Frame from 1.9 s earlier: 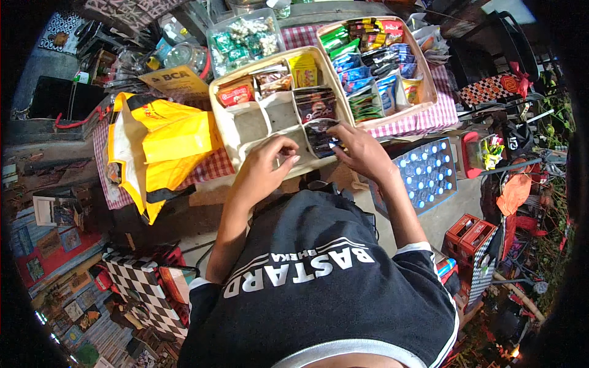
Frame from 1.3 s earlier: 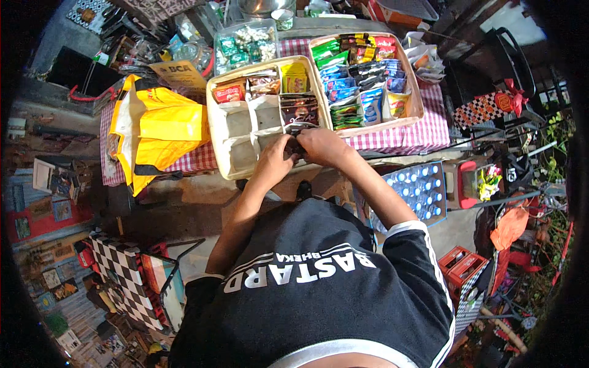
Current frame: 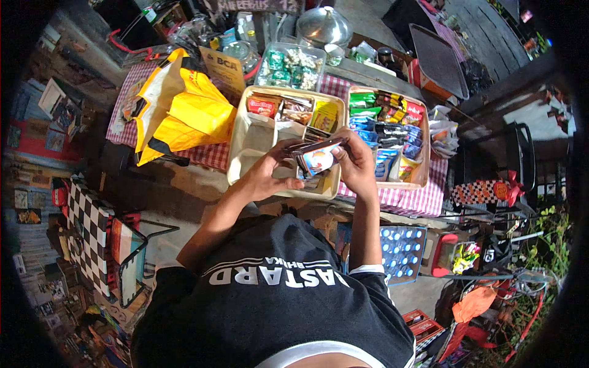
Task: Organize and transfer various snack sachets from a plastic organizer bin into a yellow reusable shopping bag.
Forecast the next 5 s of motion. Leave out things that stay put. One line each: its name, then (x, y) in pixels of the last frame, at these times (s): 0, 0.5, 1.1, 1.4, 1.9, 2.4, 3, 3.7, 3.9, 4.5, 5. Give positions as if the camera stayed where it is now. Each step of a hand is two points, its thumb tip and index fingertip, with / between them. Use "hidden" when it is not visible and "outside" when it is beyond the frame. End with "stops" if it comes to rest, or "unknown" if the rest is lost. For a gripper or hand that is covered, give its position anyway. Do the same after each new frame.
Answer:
yellow reusable shopping bag: (182, 109) (182, 109) (188, 117) (192, 116) (190, 102) (179, 105) stops
bunch of brown and blue sachets: (316, 156) (238, 126) (190, 101) (193, 101) (170, 97) (170, 97) (170, 97) hidden hidden hidden hidden
bunch of brown and blue sachets: (313, 164) (313, 164) (313, 164) (313, 164) (313, 164) (313, 164) (313, 164) (307, 173) (306, 172) (305, 174) (298, 167)
left hand: (303, 185)/(298, 141) (215, 138)/(210, 112) (162, 117)/(156, 84) (154, 101)/(153, 79) (147, 83)/(147, 73) (138, 84)/(139, 72) (194, 118)/(198, 106) (297, 175)/(300, 163) (299, 173)/(301, 160) (297, 172)/(299, 160) (287, 186)/(294, 136)
right hand: (329, 147)/(332, 142) (232, 130)/(229, 101) (176, 99)/(176, 85) (181, 94)/(181, 86) (166, 84)/(165, 69) (188, 101)/(191, 74) (296, 150)/(300, 131) (316, 179)/(314, 162) (314, 176)/(312, 164) (312, 181)/(307, 170) (311, 161)/(316, 155)

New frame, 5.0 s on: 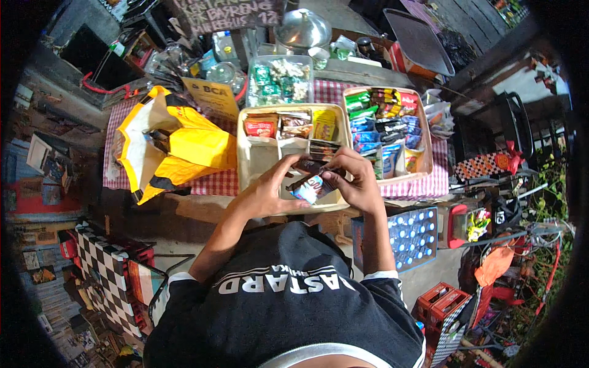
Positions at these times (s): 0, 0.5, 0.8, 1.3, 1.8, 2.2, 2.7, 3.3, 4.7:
bunch of brown and blue sachets: (311, 182) (226, 170) (167, 161) (184, 125) (177, 126) (172, 127) (172, 127) hidden hidden
left hand: (306, 205)/(302, 154) (218, 191)/(212, 149) (152, 176)/(142, 145) (158, 133)/(161, 111) (157, 131)/(156, 110) (151, 166)/(152, 139) (246, 194)/(252, 174) (295, 181)/(295, 166) (309, 166)/(297, 137)
right hand: (325, 177)/(329, 170) (220, 157)/(222, 141) (164, 163)/(162, 124) (176, 146)/(173, 118) (174, 143)/(169, 116) (208, 150)/(202, 123) (296, 182)/(301, 144) (312, 180)/(309, 151) (332, 145)/(337, 137)

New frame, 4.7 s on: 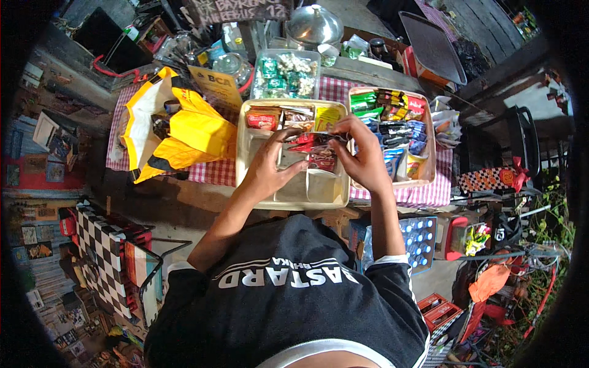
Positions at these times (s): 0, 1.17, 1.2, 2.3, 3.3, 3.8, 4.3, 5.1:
bunch of dark red sachets: (311, 144) (152, 128) (151, 130) (158, 128) (158, 128) (158, 128) (158, 128) hidden
bunch of dark red sachets: (322, 160) hidden hidden (322, 158) (313, 153) (316, 152) (288, 144) (158, 122)
left hand: (305, 162)/(295, 132) (149, 115)/(148, 103) (149, 113)/(148, 102) (279, 163)/(281, 156) (301, 161)/(309, 143) (304, 158)/(310, 150) (256, 130)/(257, 126) (145, 131)/(144, 118)
right hand: (329, 143)/(335, 135) (166, 118)/(158, 100) (167, 118)/(159, 99) (330, 159)/(334, 145) (320, 158)/(320, 152) (324, 162)/(321, 152) (288, 156)/(299, 127) (169, 112)/(169, 101)

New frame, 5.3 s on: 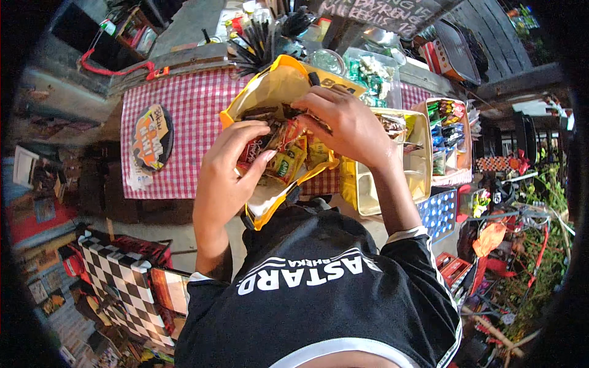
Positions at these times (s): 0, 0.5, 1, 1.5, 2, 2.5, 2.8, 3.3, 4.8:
dark red sachet: (412, 147) (412, 147) (412, 147) (401, 149) (400, 148) (400, 146) (402, 148) (427, 150) hidden
brown and white sachets: (391, 130) (391, 130) (391, 130) (391, 130) (380, 132) (387, 128) (391, 130) (408, 133) (310, 122)
left hand: (268, 152)/(264, 130) (309, 170)/(312, 144) (388, 168)/(389, 154) (373, 140)/(374, 133) (364, 137)/(363, 132) (373, 133)/(373, 129) (378, 133)/(378, 129) (393, 132)/(392, 127) (297, 157)/(291, 142)
right hand: (305, 121)/(302, 104) (394, 135)/(394, 119) (413, 150)/(416, 137) (399, 149)/(397, 144) (398, 150)/(397, 146) (397, 146)/(400, 142) (399, 148)/(403, 142) (426, 149)/(431, 144) (362, 139)/(343, 127)

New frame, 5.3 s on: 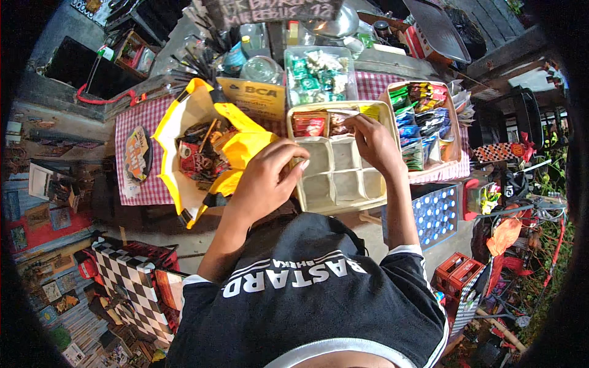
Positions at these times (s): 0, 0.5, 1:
left hand: (302, 163)/(304, 155) (329, 140)/(327, 130) (329, 138)/(323, 119)

